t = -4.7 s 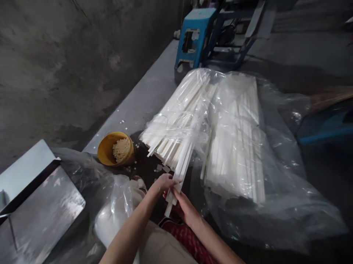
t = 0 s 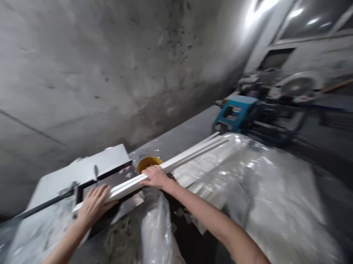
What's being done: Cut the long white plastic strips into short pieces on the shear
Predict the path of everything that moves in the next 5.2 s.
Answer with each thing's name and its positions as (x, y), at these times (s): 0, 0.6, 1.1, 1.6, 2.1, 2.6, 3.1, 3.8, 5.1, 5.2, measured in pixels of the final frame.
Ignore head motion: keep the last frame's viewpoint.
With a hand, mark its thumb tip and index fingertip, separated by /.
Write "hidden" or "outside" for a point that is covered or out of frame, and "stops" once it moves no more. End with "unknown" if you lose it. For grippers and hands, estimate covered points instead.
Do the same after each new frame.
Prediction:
bundle of long white plastic strips: (157, 172) (167, 172) (166, 174) (163, 172) (150, 175) (143, 172) (140, 171) (138, 171) (149, 163) (149, 162)
left hand: (115, 198)/(111, 188) (121, 208)/(111, 189) (129, 212)/(121, 189) (126, 207)/(119, 182) (126, 206)/(115, 182) (116, 198)/(104, 179) (112, 198)/(100, 181) (113, 197)/(100, 181) (124, 190)/(107, 177) (127, 185)/(111, 173)
right hand: (141, 183)/(144, 174) (132, 179)/(142, 180) (139, 175)/(143, 179) (135, 173)/(141, 178) (144, 181)/(147, 193) (152, 163)/(152, 160) (144, 173)/(153, 181) (134, 170)/(141, 169) (122, 179)/(119, 166) (120, 180)/(116, 168)

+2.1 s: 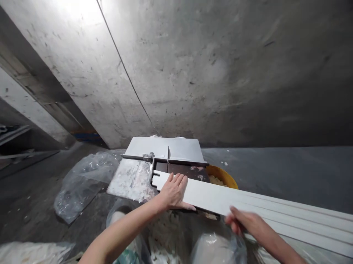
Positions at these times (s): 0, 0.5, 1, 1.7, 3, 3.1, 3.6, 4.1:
bundle of long white plastic strips: (248, 208) (229, 192) (224, 187) (220, 185) (245, 188) (247, 187) (246, 180) (245, 180)
left hand: (199, 214)/(189, 179) (187, 196)/(177, 168) (184, 193)/(173, 167) (184, 193)/(173, 167) (196, 193)/(179, 167) (200, 191)/(183, 166) (199, 183)/(185, 165) (200, 185)/(185, 165)
right hand: (229, 204)/(225, 219) (247, 189)/(240, 182) (224, 190)/(233, 209) (212, 179)/(218, 182) (195, 180)/(193, 163) (192, 179)/(189, 164) stops

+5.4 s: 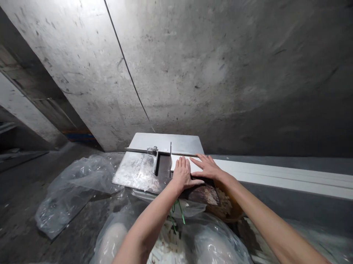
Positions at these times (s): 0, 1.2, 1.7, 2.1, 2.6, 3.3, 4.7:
bundle of long white plastic strips: (259, 175) (254, 200) (262, 201) (263, 201) (261, 174) (267, 203) (260, 177)
sliding cutting table with fence: (164, 161) (165, 179) (165, 179) (165, 179) (167, 162) (166, 180) (166, 164)
bunch of short white plastic pieces: hidden hidden hidden hidden (167, 162) (162, 208) hidden
left hand: (205, 183)/(188, 159) (151, 196)/(147, 172) (162, 195)/(162, 173) (161, 195)/(163, 174) (164, 172)/(165, 158) (154, 223)/(163, 196) (166, 176)/(164, 158)
right hand: (192, 174)/(191, 159) (175, 195)/(177, 175) (215, 178)/(211, 173) (206, 185)/(203, 174) (183, 173)/(183, 159) (189, 199)/(189, 179) (178, 175)/(178, 161)

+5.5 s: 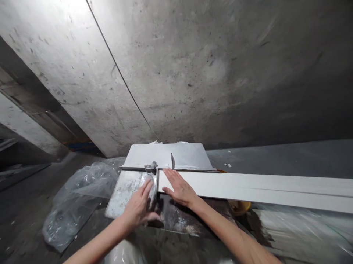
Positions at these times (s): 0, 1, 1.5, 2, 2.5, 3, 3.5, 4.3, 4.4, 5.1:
bundle of long white plastic strips: (254, 188) (262, 177) (257, 190) (256, 187) (266, 164) (270, 190) (261, 190) (262, 169) (262, 171) (258, 190)
sliding cutting table with fence: (167, 179) (168, 170) (168, 179) (167, 177) (168, 161) (168, 179) (168, 179) (168, 165) (168, 166) (167, 179)
bunch of short white plastic pieces: hidden hidden hidden hidden (168, 161) (170, 225) hidden hidden hidden hidden
left hand: (162, 220)/(156, 182) (170, 184)/(165, 163) (165, 263)/(167, 215) (171, 194)/(165, 163) (170, 172)/(165, 154) (168, 244)/(174, 204) (169, 200)/(162, 168) (170, 177)/(165, 159) (170, 179)/(165, 160) (161, 218)/(154, 183)
right hand: (163, 188)/(163, 170) (182, 182)/(181, 166) (169, 192)/(169, 175) (178, 192)/(177, 172) (181, 169)/(180, 156) (187, 196)/(185, 176) (169, 183)/(176, 164) (180, 175)/(180, 160) (180, 177)/(181, 162) (163, 185)/(168, 167)

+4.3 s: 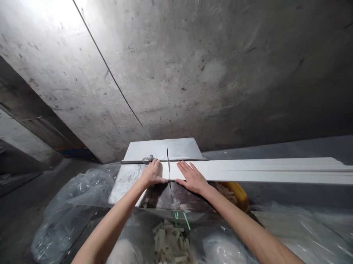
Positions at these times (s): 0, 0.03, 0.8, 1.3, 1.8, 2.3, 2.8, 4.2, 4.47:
bundle of long white plastic strips: (256, 171) (256, 173) (253, 193) (249, 178) (255, 174) (255, 193) (249, 193) (233, 191) (233, 192)
sliding cutting table with fence: (164, 169) (164, 171) (163, 186) (163, 175) (164, 172) (164, 186) stops
bunch of short white plastic pieces: hidden hidden hidden hidden (165, 173) (169, 262) hidden hidden hidden
left hand: (166, 182)/(161, 163) (166, 185)/(161, 165) (157, 228)/(150, 191) (165, 189)/(159, 162) (167, 186)/(161, 165) outside/(171, 235) (167, 204)/(161, 172) (159, 263)/(158, 213) (164, 210)/(156, 175)
right hand: (176, 180)/(176, 164) (176, 182)/(177, 166) (159, 192)/(164, 172) (179, 185)/(179, 169) (178, 181)/(178, 167) (169, 198)/(170, 180) (167, 192)/(171, 172) (161, 198)/(162, 178) (164, 193)/(169, 172)

